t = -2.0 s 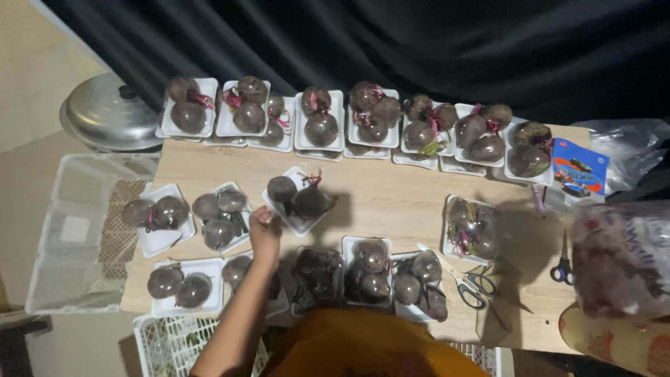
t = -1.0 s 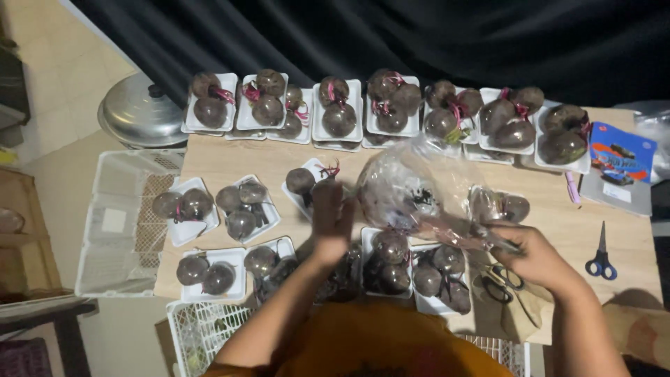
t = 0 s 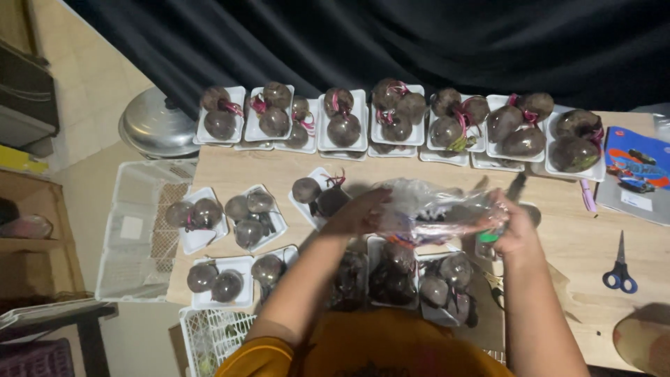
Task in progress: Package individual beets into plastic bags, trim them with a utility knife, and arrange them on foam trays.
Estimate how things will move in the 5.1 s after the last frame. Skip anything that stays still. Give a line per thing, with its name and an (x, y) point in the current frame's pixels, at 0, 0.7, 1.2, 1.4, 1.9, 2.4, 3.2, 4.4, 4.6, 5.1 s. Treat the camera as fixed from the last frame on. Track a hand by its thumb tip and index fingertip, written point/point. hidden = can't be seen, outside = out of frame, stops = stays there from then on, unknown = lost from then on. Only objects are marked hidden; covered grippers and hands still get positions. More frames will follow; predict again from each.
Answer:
clear plastic bag with scraps: (434, 213) (425, 216) (423, 221) (423, 212) (402, 199) (410, 202) stops
green utility knife: (501, 213) (488, 222) (450, 249) (461, 268) (450, 212) (493, 209) (510, 245) (471, 298) (517, 301) (540, 285)
beet with long pink stem and leaf: (332, 203) (332, 203) (332, 203) (332, 203) (332, 203) (332, 203) (285, 209) (349, 241) (322, 233) (352, 225)
left hand: (391, 188)/(391, 198) (388, 177)/(385, 186) (422, 183)/(419, 184) (418, 163)/(421, 161) (416, 220)/(409, 206) (314, 185)/(307, 167) (289, 197)/(291, 192) (323, 230)/(354, 219) (296, 229)/(325, 217) (325, 215)/(365, 208)
right hand: (500, 192)/(497, 202) (487, 203)/(480, 209) (463, 259)/(445, 241) (475, 270)/(460, 257) (460, 224)/(447, 202) (468, 204)/(483, 207) (503, 239)/(506, 236) (489, 274)/(461, 264) (542, 290)/(513, 274) (558, 274)/(528, 259)

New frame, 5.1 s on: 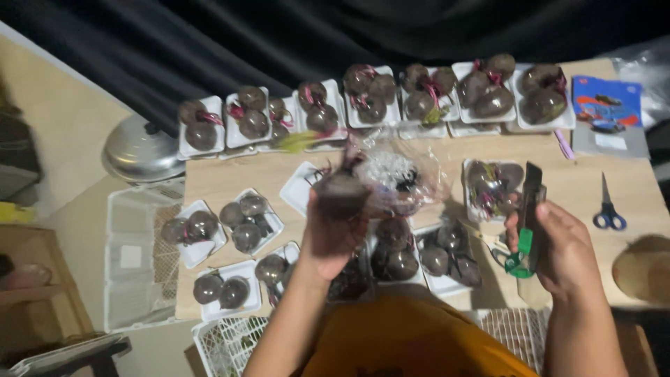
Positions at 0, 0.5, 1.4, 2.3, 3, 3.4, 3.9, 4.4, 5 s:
green utility knife: (527, 222) (510, 224) (452, 171) (456, 176) (448, 175) (450, 179) (453, 176) stops
beet with long pink stem and leaf: (340, 196) (400, 165) (399, 172) (405, 179) stops
left hand: (314, 191)/(352, 181) (406, 178)/(373, 148) (412, 181)/(386, 156) (417, 183)/(399, 162) (415, 182)/(407, 169) (419, 181)/(403, 167) (421, 182)/(403, 166) (419, 179)/(412, 171) (409, 171)/(406, 161)
right hand: (540, 207)/(512, 202) (510, 200)/(496, 217) (440, 171)/(429, 163) (437, 177)/(431, 169) (434, 175)/(427, 165) (429, 176)/(426, 165) (436, 173)/(430, 167) (433, 174)/(428, 167) (432, 168)/(425, 158)

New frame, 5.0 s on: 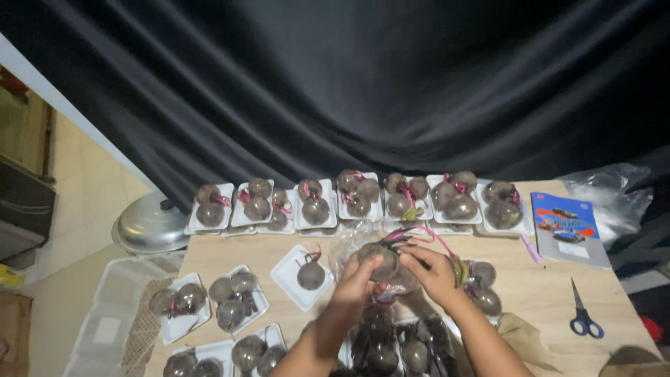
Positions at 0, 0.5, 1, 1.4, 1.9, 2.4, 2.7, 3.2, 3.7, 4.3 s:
left hand: (379, 257)/(378, 248) (381, 263)/(380, 257) (377, 248)/(378, 258) (388, 259)/(368, 243) (380, 251)/(375, 253) (385, 264)/(363, 237) (396, 278)/(360, 236) (401, 278)/(366, 243) (396, 272)/(363, 239) (403, 284)/(363, 245)
right hand: (403, 258)/(398, 248) (403, 262)/(400, 254) (404, 260)/(401, 255) (405, 257)/(403, 250) (410, 261)/(408, 255) (409, 270)/(406, 259) (410, 269)/(407, 260) (410, 269)/(409, 259) (412, 268)/(410, 257) (411, 263)/(406, 260)

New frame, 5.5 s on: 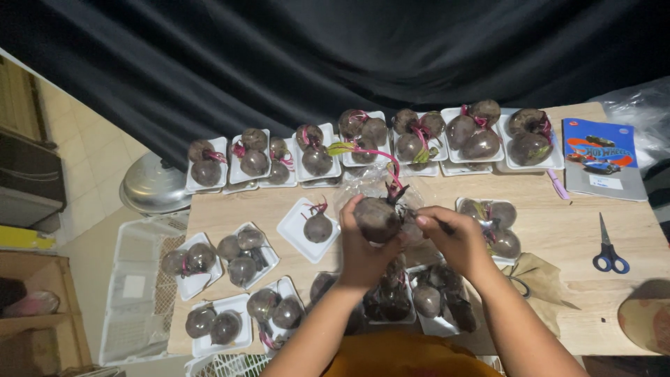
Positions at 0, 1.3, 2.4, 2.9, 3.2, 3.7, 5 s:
green utility knife: (438, 224) (430, 222) (426, 222) (422, 220) (421, 217) (430, 216) (434, 223)
beet with long pink stem and leaf: (377, 219) (376, 218) (375, 219) (375, 218) (370, 215) (366, 211) (370, 217)
left hand: (409, 239)/(366, 197) (406, 239)/(370, 196) (400, 241)/(368, 195) (393, 238)/(363, 194) (387, 235)/(359, 193) (389, 223)/(354, 192) (388, 231)/(361, 197)
right hand: (418, 217)/(412, 214) (404, 217)/(401, 212) (407, 220)/(407, 215) (407, 217)/(411, 212) (410, 215)/(415, 213) stops

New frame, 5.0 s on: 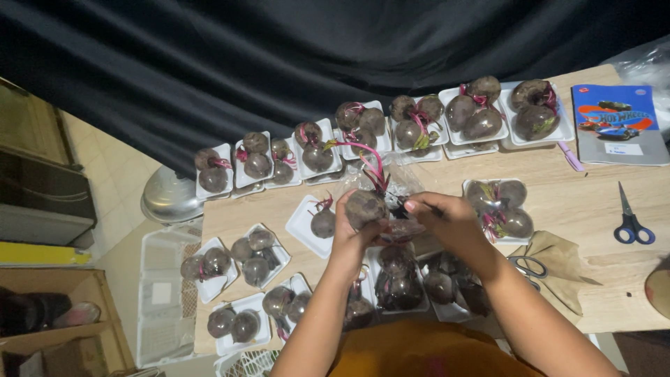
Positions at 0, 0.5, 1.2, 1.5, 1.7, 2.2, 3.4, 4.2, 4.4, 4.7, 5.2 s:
left hand: (384, 221)/(356, 190) (377, 222)/(361, 193) (378, 227)/(360, 192) (377, 225)/(361, 193) (378, 224)/(366, 198) (380, 224)/(367, 199) (388, 225)/(367, 198) (382, 219)/(348, 190) (354, 217)/(359, 201) (344, 216)/(370, 203) (369, 224)/(344, 197)
right hand: (408, 205)/(403, 206) (412, 209)/(406, 207) (408, 214)/(408, 206) (406, 213)/(405, 207) (404, 214)/(402, 210) (403, 213)/(402, 210) (402, 213)/(405, 208) (405, 214)/(408, 199) (409, 211)/(409, 200) (415, 210)/(419, 207) (409, 207)/(408, 203)

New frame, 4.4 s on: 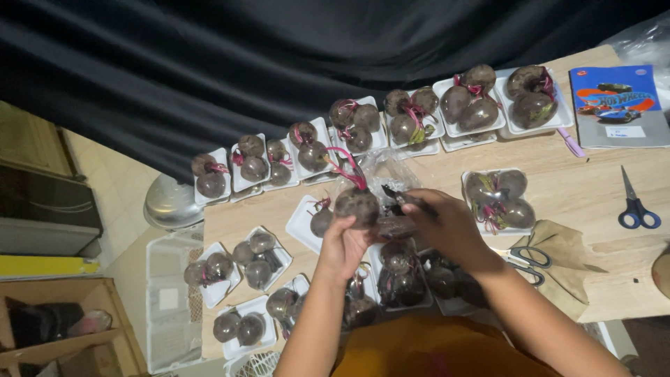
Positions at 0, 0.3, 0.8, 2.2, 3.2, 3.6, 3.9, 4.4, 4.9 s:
green utility knife: (417, 204) (422, 204) (427, 206) (414, 242) (426, 256) (422, 245) (427, 247) (423, 248) (426, 258)
beet with long pink stem and leaf: (357, 208) (356, 209) (356, 211) (362, 216) (364, 219) (361, 229) (359, 233) (353, 228) (354, 224)
left hand: (351, 215)/(356, 199) (341, 215)/(366, 200) (367, 222)/(341, 196) (392, 232)/(344, 202) (393, 238)/(347, 206) (360, 241)/(350, 213) (337, 236)/(361, 220) (338, 239)/(353, 214) (351, 243)/(341, 201)
right hand: (406, 207)/(405, 195) (412, 206)/(416, 202) (406, 202)/(404, 198) (399, 214)/(387, 190) (397, 211)/(387, 193) (395, 206)/(397, 194) (395, 206)/(403, 197) (395, 212)/(384, 198) (392, 219)/(374, 202)

